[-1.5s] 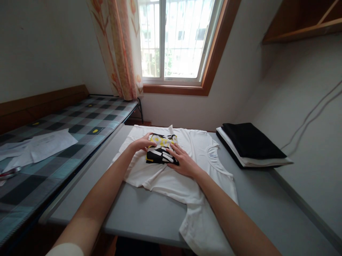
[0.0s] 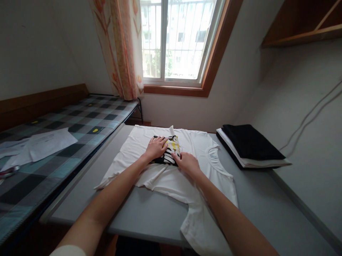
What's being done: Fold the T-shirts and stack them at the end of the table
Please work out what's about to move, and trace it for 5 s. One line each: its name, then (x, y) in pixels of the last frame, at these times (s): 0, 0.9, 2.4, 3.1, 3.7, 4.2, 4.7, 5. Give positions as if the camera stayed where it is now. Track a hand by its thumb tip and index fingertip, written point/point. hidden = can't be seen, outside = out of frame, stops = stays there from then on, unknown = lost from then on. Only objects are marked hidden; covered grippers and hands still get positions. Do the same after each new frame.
black T-shirt with yellow and white print: (166, 151) (184, 150) (254, 141) stops
white T-shirt: (172, 171) (172, 171) (172, 171) (175, 162) (170, 152) (171, 148) stops
left hand: (167, 145)/(169, 139) (163, 143)/(162, 140) (162, 144)/(161, 140) (154, 152)/(147, 144) (144, 141)/(140, 134) (143, 136)/(142, 131) (137, 147)/(132, 141) (136, 144)/(133, 137)
right hand: (172, 153)/(178, 161) (197, 143)/(198, 142) (261, 144)/(283, 141) (191, 158)/(194, 150) (190, 147)/(193, 140) (193, 142)/(193, 137) (196, 150)/(197, 149) (200, 155)/(202, 149)

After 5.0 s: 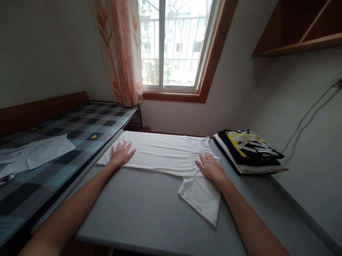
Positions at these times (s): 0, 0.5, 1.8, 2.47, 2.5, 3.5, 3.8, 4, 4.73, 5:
left hand: (134, 150)/(131, 143) (138, 156)/(137, 149) (138, 156)/(139, 150) stops

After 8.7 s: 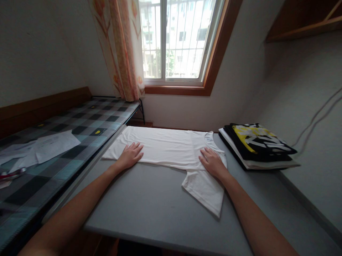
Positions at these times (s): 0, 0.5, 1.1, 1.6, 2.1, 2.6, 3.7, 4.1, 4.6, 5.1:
white T-shirt: (169, 149) (169, 149) (169, 148) (169, 145) (169, 143) (169, 143) (168, 142) stops
right hand: (200, 156)/(200, 151) (200, 156)/(200, 151) (204, 154)/(204, 155) (199, 155)/(200, 150) (200, 154)/(202, 149) (203, 154)/(205, 155) (211, 153)/(210, 155) (210, 153)/(209, 155) (210, 153)/(208, 155) (212, 148)/(209, 152)

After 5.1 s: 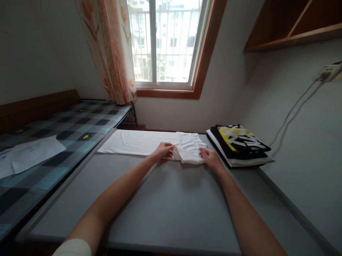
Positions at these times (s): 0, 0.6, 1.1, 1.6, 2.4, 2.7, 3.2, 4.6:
left hand: (178, 147)/(177, 150) (179, 156)/(178, 155) (173, 152)/(174, 148) (175, 152)/(176, 149) (173, 152)/(173, 151) (176, 153)/(175, 150) (175, 156)/(176, 156) (177, 159)/(178, 152)
right hand: (200, 149)/(197, 153) (190, 154)/(187, 152) (194, 150)/(192, 148) unknown

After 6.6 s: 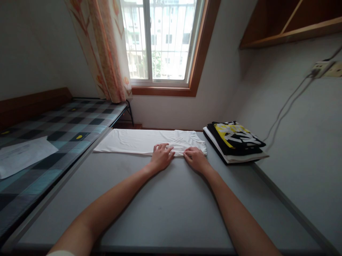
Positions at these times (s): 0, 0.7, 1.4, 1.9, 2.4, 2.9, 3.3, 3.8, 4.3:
left hand: (174, 153)/(174, 148) (175, 156)/(176, 150) (174, 157)/(176, 152) (174, 156)/(174, 157) (174, 157)/(177, 156) (151, 153)/(150, 156) (132, 151)/(132, 153) (128, 157)/(129, 157) (98, 148)/(102, 144)
right hand: (185, 153)/(183, 155) (184, 154)/(182, 154) (196, 151)/(194, 150) (199, 149)/(199, 150) (190, 153)/(189, 153) (197, 156)/(192, 154) (198, 154)/(196, 153) (203, 153)/(200, 153) (206, 148)/(203, 146)

